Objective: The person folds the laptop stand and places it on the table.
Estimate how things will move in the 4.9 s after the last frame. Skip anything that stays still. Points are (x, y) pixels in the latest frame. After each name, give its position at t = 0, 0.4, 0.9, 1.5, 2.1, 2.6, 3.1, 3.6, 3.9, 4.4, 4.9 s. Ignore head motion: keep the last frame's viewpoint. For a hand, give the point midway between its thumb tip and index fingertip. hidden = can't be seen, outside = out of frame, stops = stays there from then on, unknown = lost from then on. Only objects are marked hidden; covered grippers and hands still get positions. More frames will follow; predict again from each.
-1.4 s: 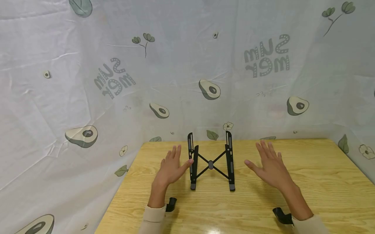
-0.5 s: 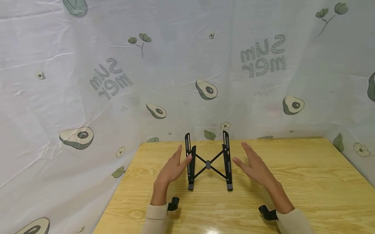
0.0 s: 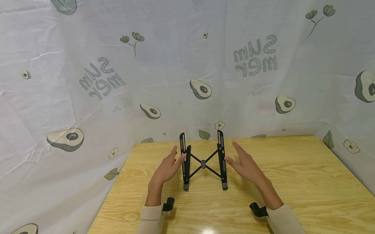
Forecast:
right hand: (225, 149) (221, 150) (218, 152) (218, 152) (218, 152) (218, 152) stops

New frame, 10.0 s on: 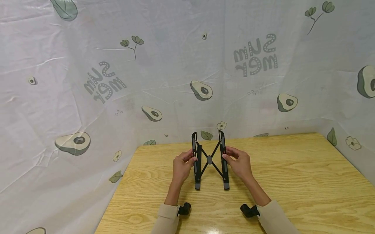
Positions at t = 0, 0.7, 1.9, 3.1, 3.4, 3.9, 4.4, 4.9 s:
left hand: (191, 153) (192, 153) (193, 153) (196, 153) (196, 153) (198, 153) stops

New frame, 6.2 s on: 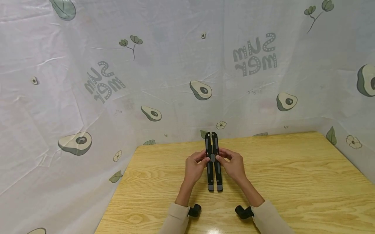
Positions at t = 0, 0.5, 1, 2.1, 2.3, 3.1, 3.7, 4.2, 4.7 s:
left hand: (204, 153) (205, 153) (205, 153) (204, 170) (203, 174) (204, 174) (205, 173) stops
right hand: (212, 152) (212, 152) (212, 152) (213, 142) (212, 138) (213, 137) (217, 138) (220, 139) (222, 140)

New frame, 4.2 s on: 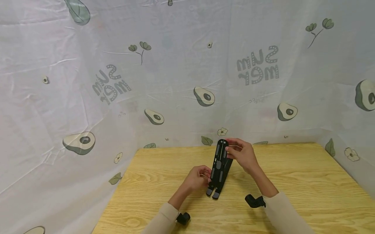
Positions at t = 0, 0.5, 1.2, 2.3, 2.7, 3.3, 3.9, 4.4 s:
right hand: (222, 144) (223, 146) (225, 148) (227, 149) (227, 150) (227, 152) stops

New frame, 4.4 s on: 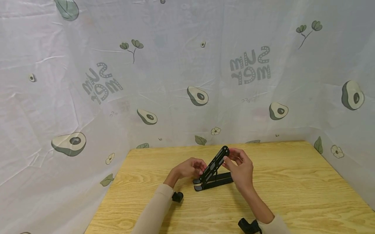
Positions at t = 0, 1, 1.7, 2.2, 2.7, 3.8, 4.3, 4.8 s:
right hand: (221, 154) (224, 157) (236, 164) (237, 168) (238, 171) (240, 175) (240, 177) (239, 181)

